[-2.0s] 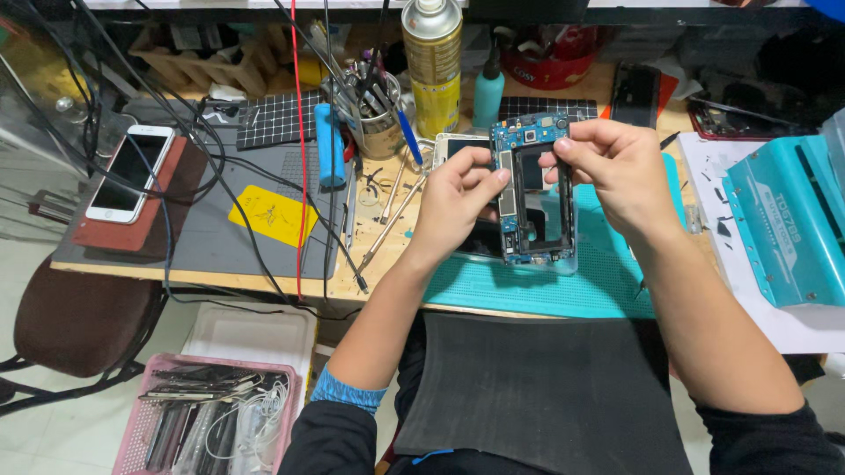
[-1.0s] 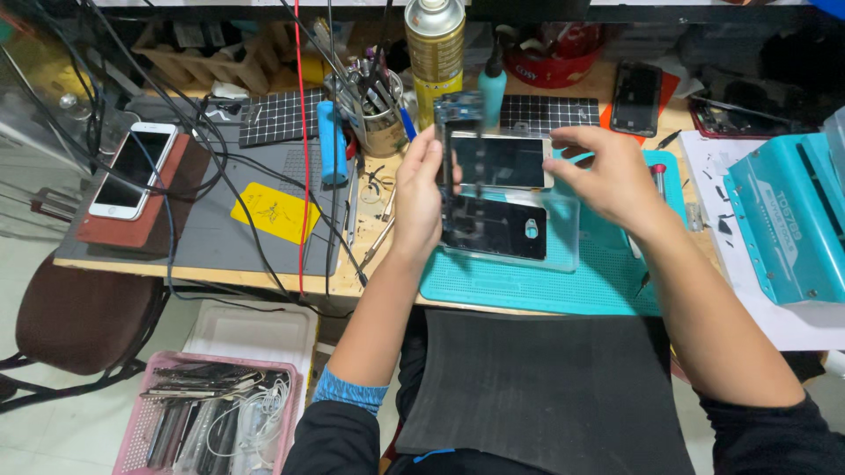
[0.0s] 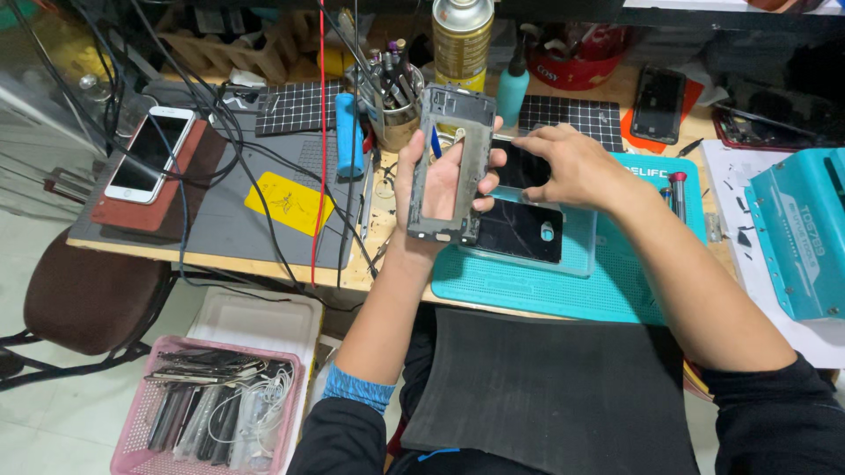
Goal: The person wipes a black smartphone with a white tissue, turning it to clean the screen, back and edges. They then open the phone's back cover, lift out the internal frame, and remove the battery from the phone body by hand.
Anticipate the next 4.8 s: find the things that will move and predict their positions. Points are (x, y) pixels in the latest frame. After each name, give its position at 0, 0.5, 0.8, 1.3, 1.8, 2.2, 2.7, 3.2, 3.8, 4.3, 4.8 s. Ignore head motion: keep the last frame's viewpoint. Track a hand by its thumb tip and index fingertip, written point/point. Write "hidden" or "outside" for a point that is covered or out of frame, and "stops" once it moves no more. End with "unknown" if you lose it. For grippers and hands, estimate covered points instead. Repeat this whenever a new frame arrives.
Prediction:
phone midframe with blue circuit board: (452, 165) (458, 165) (459, 164) (455, 169) (465, 174) (466, 178) (478, 177) (490, 173) (498, 167) (510, 168) (510, 171)
phone screen panel with copper backing: (504, 162) (511, 160) (512, 158) (538, 142) (630, 100) (578, 176) (557, 154) (562, 144) (564, 163) (557, 165) (553, 168)
left hand: (415, 130)/(499, 123) (412, 130)/(505, 122) (413, 129)/(504, 118) (400, 132)/(503, 121) (417, 138)/(511, 131) (418, 146)/(512, 136) (443, 141)/(518, 133) (466, 146)/(520, 127) (478, 144)/(508, 126) (509, 158)/(519, 127) (510, 162)/(522, 133)
right hand: (525, 200)/(515, 136) (524, 201)/(517, 125) (525, 199)/(516, 121) (549, 141)/(553, 103) (622, 129)/(628, 118) (598, 155)/(608, 150) (611, 139)/(572, 124) (614, 143)/(542, 137) (570, 183)/(552, 145) (563, 183)/(545, 156) (563, 187)/(544, 159)

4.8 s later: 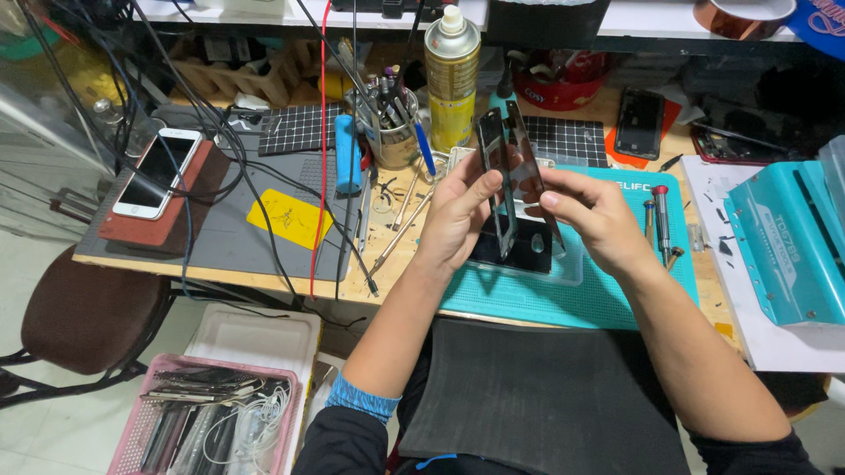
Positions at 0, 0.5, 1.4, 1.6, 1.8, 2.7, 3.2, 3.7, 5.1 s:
phone midframe with blue circuit board: (496, 182) (494, 182) (497, 182) (500, 184) (502, 184) (505, 181) (506, 178) (504, 180) (522, 240)
phone screen panel with copper backing: (533, 177) (531, 178) (532, 178) (530, 179) (513, 180) (513, 177) (510, 179) (508, 180) (520, 246)
left hand: (496, 173)/(507, 147) (489, 172)/(501, 149) (495, 177)/(505, 149) (500, 177)/(507, 149) (511, 186)/(507, 145) (521, 202)/(507, 152) (527, 200)/(504, 147) (521, 186)/(499, 143) (525, 221)/(531, 205)
right hand: (546, 196)/(529, 171) (545, 199)/(528, 177) (545, 199)/(528, 179) (541, 203)/(528, 179) (529, 216)/(522, 180) (516, 230)/(514, 175) (519, 227)/(510, 172) (515, 225)/(507, 180) (545, 204)/(538, 180)

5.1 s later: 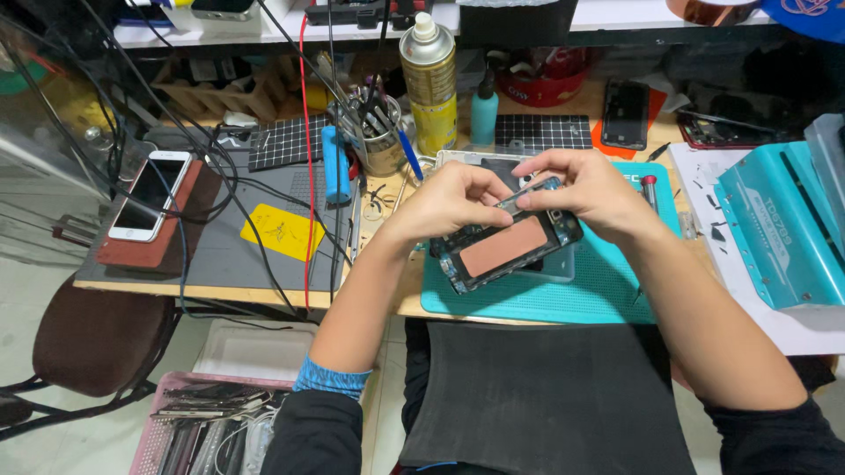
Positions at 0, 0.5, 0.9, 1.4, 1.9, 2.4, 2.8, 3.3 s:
phone midframe with blue circuit board: (506, 241) (514, 148) (480, 175) (486, 187) (515, 199) (510, 207) (490, 186) (484, 186)
phone screen panel with copper backing: (504, 247) (511, 152) (477, 179) (483, 191) (508, 201) (503, 207) (486, 185) (480, 185)
left hand: (507, 222)/(513, 206) (517, 195)/(513, 151) (501, 177)/(495, 160) (509, 199)/(507, 178) (481, 232)/(521, 178) (497, 244)/(523, 155) (494, 211)/(485, 143) (490, 209)/(475, 142)
right hand: (526, 203)/(519, 180) (555, 146)/(551, 131) (529, 188)/(531, 173) (525, 203)/(531, 200) (555, 177)/(545, 177) (546, 179)/(541, 184) (573, 210)/(561, 170) (561, 212)/(558, 180)

